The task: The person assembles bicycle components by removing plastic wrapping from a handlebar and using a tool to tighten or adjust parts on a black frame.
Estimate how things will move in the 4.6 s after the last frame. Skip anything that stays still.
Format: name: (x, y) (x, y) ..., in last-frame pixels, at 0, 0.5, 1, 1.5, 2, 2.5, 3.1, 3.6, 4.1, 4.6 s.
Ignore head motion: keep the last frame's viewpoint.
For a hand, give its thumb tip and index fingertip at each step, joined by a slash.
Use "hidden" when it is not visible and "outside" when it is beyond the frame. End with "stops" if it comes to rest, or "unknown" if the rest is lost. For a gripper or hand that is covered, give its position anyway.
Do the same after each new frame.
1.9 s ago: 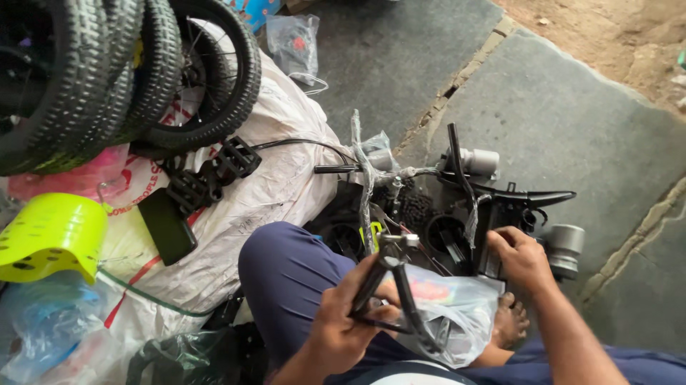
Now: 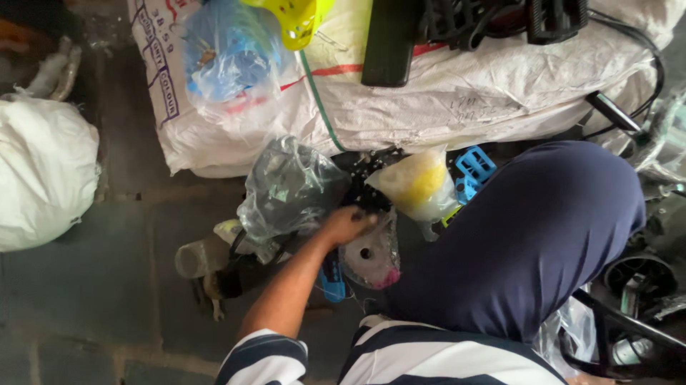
pink bubble-wrapped bicycle saddle with post: (371, 255) (364, 263) outside outside outside outside outside outside outside outside
black tube backrest with plastic-wrapped pad: hidden (592, 332) outside outside outside outside outside outside outside outside
left hand: (369, 219)/(362, 220) (355, 264)/(357, 247) (685, 361)/outside outside outside outside outside outside outside outside/(684, 262)

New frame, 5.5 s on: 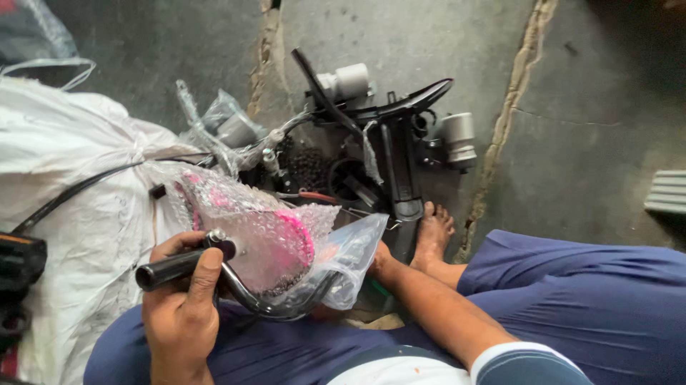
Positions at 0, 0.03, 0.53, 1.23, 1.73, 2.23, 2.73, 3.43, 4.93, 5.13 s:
pink bubble-wrapped bicycle saddle with post: (252, 232) (257, 230) (272, 237) (298, 249) (348, 244) (331, 242) (334, 242) (339, 246) (349, 246) (346, 244)
black tube backrest with plastic-wrapped pad: (316, 289) (321, 289) (327, 302) (343, 306) (368, 328) (366, 332) (365, 334) (367, 334) (373, 335) (372, 330)
small silver wrench: hidden hidden hidden hidden (451, 188) (397, 287) (394, 292) (393, 217) (399, 207) (412, 273)
left hand: (213, 256)/(203, 239) (216, 255)/(206, 238) (231, 262)/(225, 241) (281, 266)/(271, 249) (364, 275)/(346, 246) (361, 281)/(350, 254) (361, 290)/(350, 260) (357, 293)/(350, 259) (365, 297)/(358, 268) (367, 287)/(355, 266)
right hand: (343, 239)/(331, 244) (345, 238)/(332, 243) (359, 230)/(341, 236) (381, 224)/(377, 232) (448, 194)/(428, 188) (383, 284)/(382, 268) (377, 288)/(377, 269) (391, 210)/(384, 218) (396, 204)/(393, 209) (391, 283)/(393, 258)

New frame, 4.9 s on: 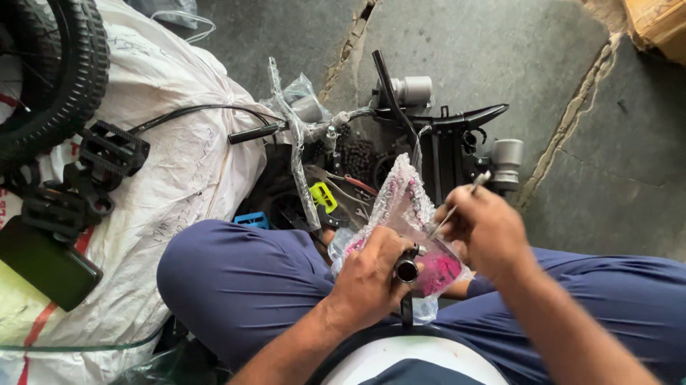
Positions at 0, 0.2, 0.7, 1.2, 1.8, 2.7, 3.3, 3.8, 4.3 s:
small silver wrench: (459, 205) (468, 255) (444, 275) (456, 230) (474, 232) (441, 277) (450, 217) (456, 226) (471, 252)
right hand: (458, 200)/(452, 207) (447, 258)/(451, 240) (436, 254)/(435, 248) (442, 227)/(434, 230) (456, 229)/(447, 228) (439, 252)/(437, 248) (455, 215)/(445, 224) (452, 223)/(442, 227) (449, 241)/(442, 240)

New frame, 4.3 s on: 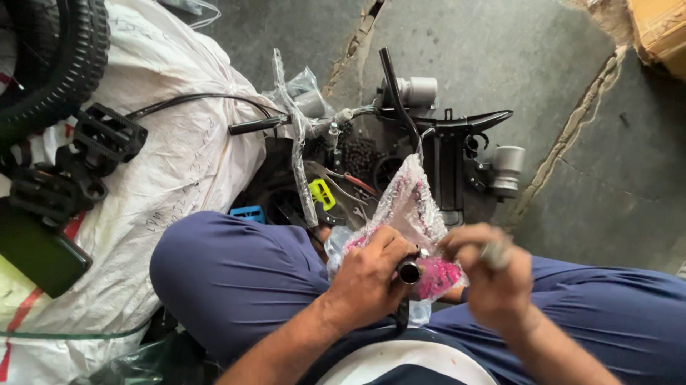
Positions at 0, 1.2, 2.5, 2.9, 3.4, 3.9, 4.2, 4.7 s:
small silver wrench: (477, 255) (457, 225) (448, 296) (456, 302) (453, 227) (467, 266) (477, 224) (455, 296)
right hand: (456, 243)/(448, 241) (458, 232)/(448, 227) (427, 284)/(432, 268) (432, 296)/(436, 273) (465, 215)/(444, 232) (449, 260)/(440, 257) (468, 222)/(453, 233) (439, 280)/(440, 268)

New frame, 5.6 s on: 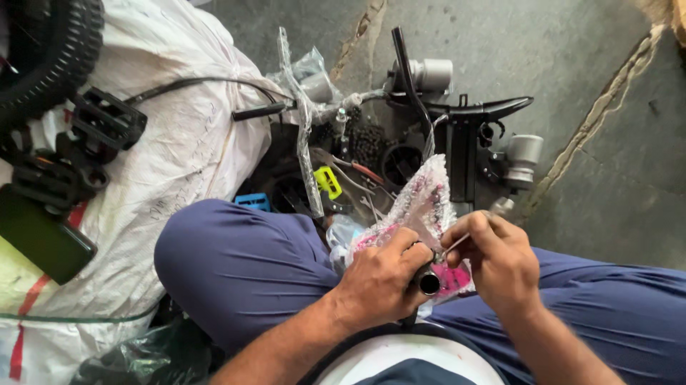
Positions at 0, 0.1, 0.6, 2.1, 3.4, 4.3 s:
pink bubble-wrapped bicycle saddle with post: (420, 225) (422, 225) (423, 228) (437, 226) (430, 218) (436, 224)
small silver wrench: (472, 231) (478, 230) (462, 229) (468, 206) (477, 222) (498, 210)
left hand: (429, 289)/(426, 262) (429, 288)/(426, 261) (429, 290)/(427, 258) (438, 263)/(438, 231) (432, 257)/(431, 221) (437, 263)/(434, 225)
right hand: (480, 220)/(457, 236) (487, 218)/(460, 233) (476, 212)/(451, 232) (471, 194)/(461, 201) (463, 219)/(456, 221) (495, 211)/(481, 217)

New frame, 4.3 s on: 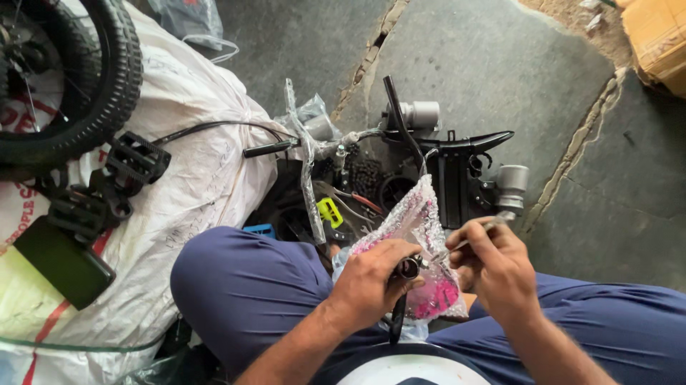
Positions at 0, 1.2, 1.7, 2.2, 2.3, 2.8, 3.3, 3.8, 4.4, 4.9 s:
pink bubble-wrapped bicycle saddle with post: (418, 246) (410, 239) (442, 238) (450, 267) (453, 266) (467, 274) (451, 263) (253, 189) (228, 178) (224, 169)
black tube backrest with plastic-wrapped pad: (401, 321) (400, 323) (388, 350) (377, 357) (378, 358) (376, 357) (375, 345) (395, 249) (325, 269) (323, 261)
small silver wrench: (477, 232) (440, 263) (502, 194) (514, 240) (529, 242) (544, 225) (543, 252) (519, 187) hidden hidden
left hand: (421, 283)/(417, 248) (420, 284)/(415, 248) (395, 263)/(407, 222) (412, 289)/(403, 251) (415, 291)/(405, 258) (429, 305)/(418, 268) (411, 292)/(404, 252) (228, 189)/(247, 157) (134, 196)/(176, 166) (185, 245)/(176, 221)
right hand: (474, 234)/(463, 240) (423, 272)/(427, 259) (492, 208)/(450, 178) (479, 234)/(441, 206) (481, 248)/(448, 208) (500, 244)/(458, 203) (471, 263)/(460, 206) (498, 180)/(458, 190) (428, 206)/(410, 203) (415, 203)/(398, 199)

